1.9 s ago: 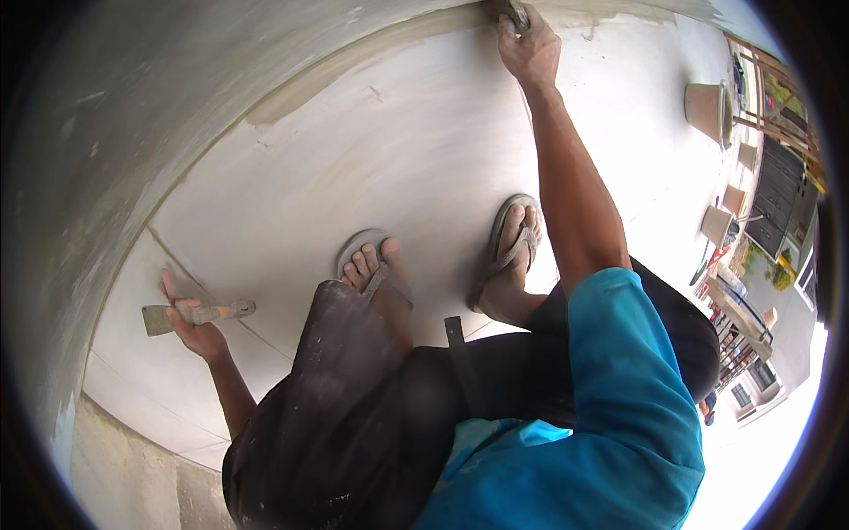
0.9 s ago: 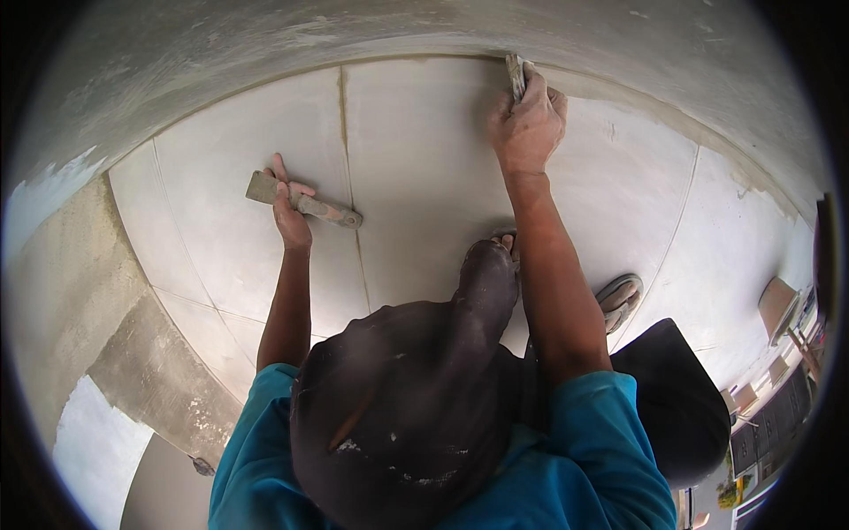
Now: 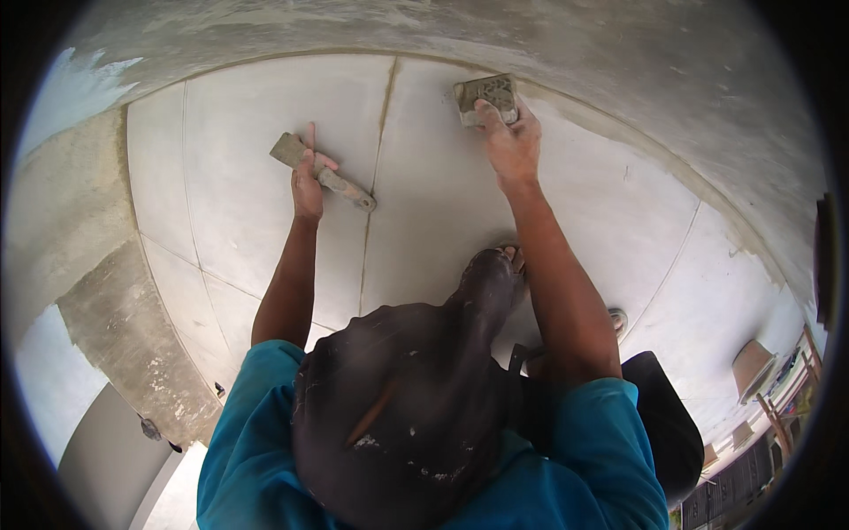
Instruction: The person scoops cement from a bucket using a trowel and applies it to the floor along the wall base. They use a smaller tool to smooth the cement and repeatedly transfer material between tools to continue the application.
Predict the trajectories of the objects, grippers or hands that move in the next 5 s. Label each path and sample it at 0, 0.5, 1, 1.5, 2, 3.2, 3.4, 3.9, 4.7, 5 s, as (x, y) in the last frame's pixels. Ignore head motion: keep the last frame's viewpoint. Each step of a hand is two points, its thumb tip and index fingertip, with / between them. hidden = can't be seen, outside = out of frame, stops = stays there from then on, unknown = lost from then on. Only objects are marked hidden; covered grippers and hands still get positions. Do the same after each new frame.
rectangular grout float: (486, 99) (665, 208) (732, 345) (741, 311) (741, 304) (738, 414) (734, 415) (740, 354) (740, 369) (736, 410)
putty knife: (322, 174) (463, 162) (603, 211) (657, 223) (708, 266) (744, 335) (761, 343) (760, 362) (769, 360) (759, 354)
cement bucket with wire handle: (753, 370) (753, 370) (753, 370) (753, 370) (753, 370) (737, 365) (740, 367) (738, 365) (742, 364) (736, 369)
left hand: (304, 152)/(331, 168) (475, 159)/(468, 183) (603, 232)/(593, 216) (652, 245)/(651, 228) (694, 282)/(688, 276) (743, 352)/(739, 341) (758, 358)/(757, 346) (753, 380)/(755, 367) (763, 374)/(763, 360) (760, 366)/(755, 358)
right hand: (480, 105)/(481, 99) (670, 214)/(660, 198) (734, 355)/(730, 341) (741, 316)/(739, 308) (742, 308)/(740, 299) (738, 415)/(735, 410) (736, 411)/(736, 407) (736, 359)/(737, 358) (741, 374)/(741, 364) (735, 415)/(738, 405)

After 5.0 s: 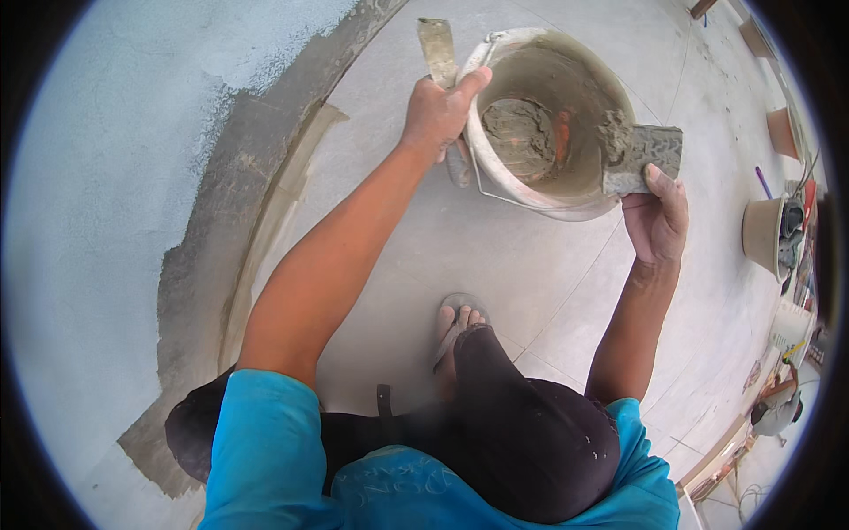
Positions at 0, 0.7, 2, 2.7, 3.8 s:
rectangular grout float: (642, 159) (565, 144) (535, 132) outside (401, 19)
putty knife: (447, 99) (352, 190) (301, 227) (191, 312) (187, 300)
cement bucket with wire handle: (548, 125) (625, 106) stops
left hand: (485, 73)/(480, 94) (382, 176)/(371, 202) (312, 233)/(305, 253) (202, 305)/(215, 311) (195, 296)/(199, 308)
right hand: (652, 170)/(632, 136) (579, 159)/(560, 114) (539, 133)/(530, 123) outside (403, 24)/(406, 13)

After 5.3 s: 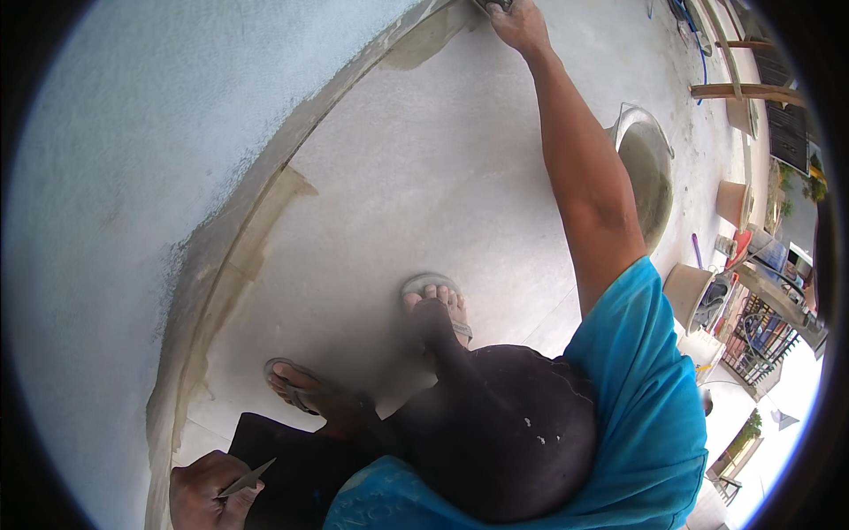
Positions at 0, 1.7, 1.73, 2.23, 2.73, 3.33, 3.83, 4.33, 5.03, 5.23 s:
rectangular grout float: (494, 5) (383, 71) (374, 77) (294, 170) (374, 25) (299, 152) (365, 92) (298, 157) (286, 171) (262, 240)
putty knife: (236, 485) (248, 490) (249, 488) hidden hidden (240, 475) (276, 493) (273, 495) (273, 492) (273, 487)
left hand: (254, 478)/(252, 481) (267, 481)/(255, 482) (266, 480)/(254, 482) (255, 469)/(262, 453) (230, 471)/(230, 434) (268, 487)/(250, 479) (298, 499)/(277, 491) (288, 502)/(271, 496) (292, 503)/(272, 493) (293, 500)/(273, 484)
right hand: (489, 9)/outside (393, 83)/(400, 64) (383, 90)/(390, 71) (306, 187)/(306, 168) (385, 59)/(394, 35) (298, 171)/(304, 155) (360, 112)/(376, 99) (316, 171)/(310, 148) (302, 180)/(299, 160) (276, 239)/(281, 226)

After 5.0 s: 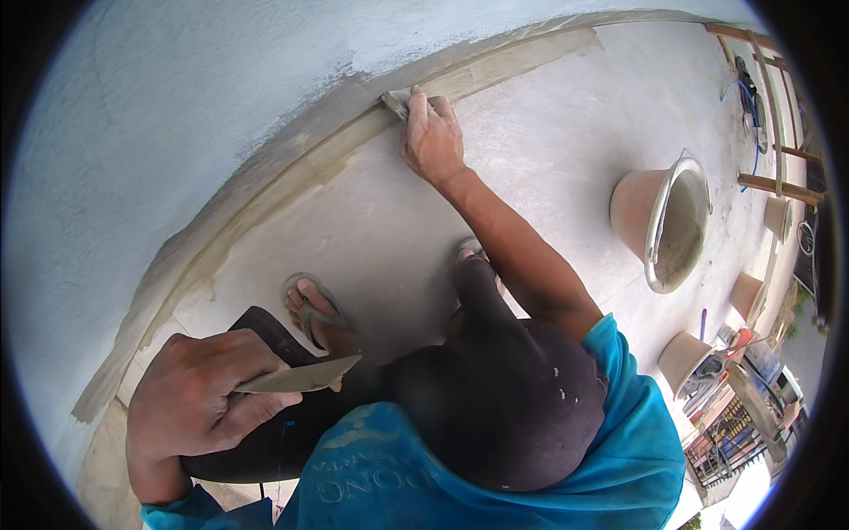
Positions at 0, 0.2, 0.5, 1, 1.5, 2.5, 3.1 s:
rectangular grout float: (398, 102) (347, 154) (465, 120) (629, 162) (602, 158) (640, 173) (610, 175)
putty knife: (279, 382) (280, 377) (306, 256) (472, 185) (501, 177) (528, 177) (523, 172)
left hand: (299, 400)/(273, 385) (301, 397)/(278, 376) (327, 267)/(314, 267) (486, 171)/(476, 185) (518, 165)/(503, 185) (525, 180)/(528, 191) (521, 176)/(530, 188)
right hand: (408, 116)/(415, 98) (361, 158)/(371, 149) (485, 124)/(476, 106) (615, 184)/(637, 149) (576, 195)/(627, 158) (647, 205)/(646, 166) (599, 207)/(616, 176)

